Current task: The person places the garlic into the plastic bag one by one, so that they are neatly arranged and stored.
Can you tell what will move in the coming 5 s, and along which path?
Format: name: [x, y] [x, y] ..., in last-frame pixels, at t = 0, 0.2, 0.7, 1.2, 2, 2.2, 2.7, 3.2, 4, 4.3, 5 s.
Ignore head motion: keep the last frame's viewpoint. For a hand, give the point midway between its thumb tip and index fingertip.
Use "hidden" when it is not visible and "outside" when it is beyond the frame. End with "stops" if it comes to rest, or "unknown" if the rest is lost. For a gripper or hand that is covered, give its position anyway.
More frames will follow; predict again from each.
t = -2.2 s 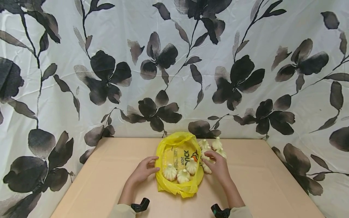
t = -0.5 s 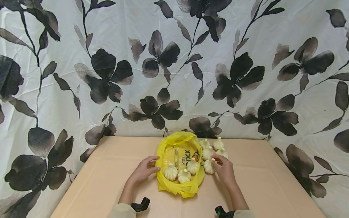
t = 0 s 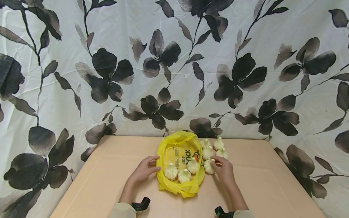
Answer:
white garlic bulb: [209, 167] [210, 167] [209, 167] [209, 165] [207, 162] [207, 160] [203, 156] [200, 154] [197, 152] [196, 151] [193, 153]
right hand: [211, 162] [210, 162] [211, 162] [212, 161] [211, 157] [209, 155] [205, 152] [203, 149] [199, 146] [197, 146] [194, 148]

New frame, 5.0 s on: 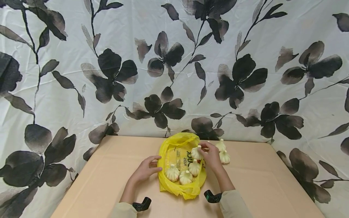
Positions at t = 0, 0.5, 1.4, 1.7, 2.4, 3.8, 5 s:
right hand: [198, 148] [196, 149] [196, 151] [196, 151] [199, 147] [214, 150] [223, 148]

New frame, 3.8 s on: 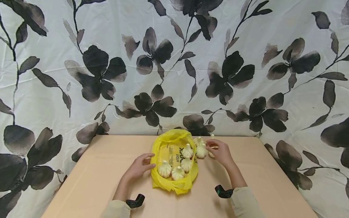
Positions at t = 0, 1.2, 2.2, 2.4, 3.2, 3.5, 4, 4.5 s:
right hand: [205, 146] [213, 145] [217, 145] [216, 145] [216, 146] [216, 147] [214, 148] [212, 147]

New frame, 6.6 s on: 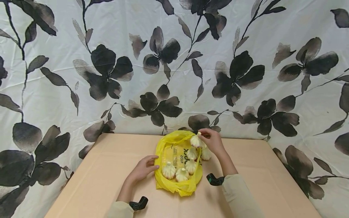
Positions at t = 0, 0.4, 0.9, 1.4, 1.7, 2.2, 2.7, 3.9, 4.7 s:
white garlic bulb: [196, 141] [193, 139] [190, 138] [188, 138] [187, 139] [187, 141] [186, 143] [181, 149] [181, 149]
right hand: [198, 135] [195, 133] [190, 132] [188, 132] [188, 133] [186, 135] [186, 138] [188, 139] [192, 142]

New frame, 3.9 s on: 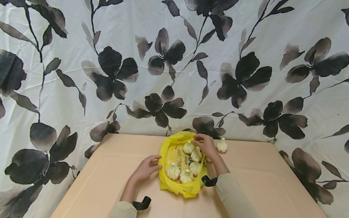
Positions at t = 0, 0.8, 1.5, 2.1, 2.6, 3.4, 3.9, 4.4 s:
white garlic bulb: [208, 159] [208, 159] [208, 159] [208, 159] [208, 159] [208, 159] [206, 165] [207, 163]
left hand: [160, 162] [159, 163] [160, 161] [160, 162] [161, 162] [155, 166] stops
right hand: [193, 140] [196, 143] [204, 142] [210, 144] [214, 146] [211, 154] stops

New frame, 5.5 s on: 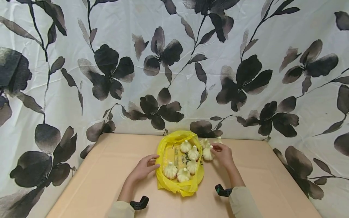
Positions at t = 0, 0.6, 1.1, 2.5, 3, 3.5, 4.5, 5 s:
white garlic bulb: [208, 154] [204, 159] [205, 159] [199, 155] [198, 153] [194, 152] [187, 151] [183, 151]
right hand: [211, 148] [211, 153] [212, 152] [205, 148] [203, 147] [199, 146] [192, 144] [186, 145]

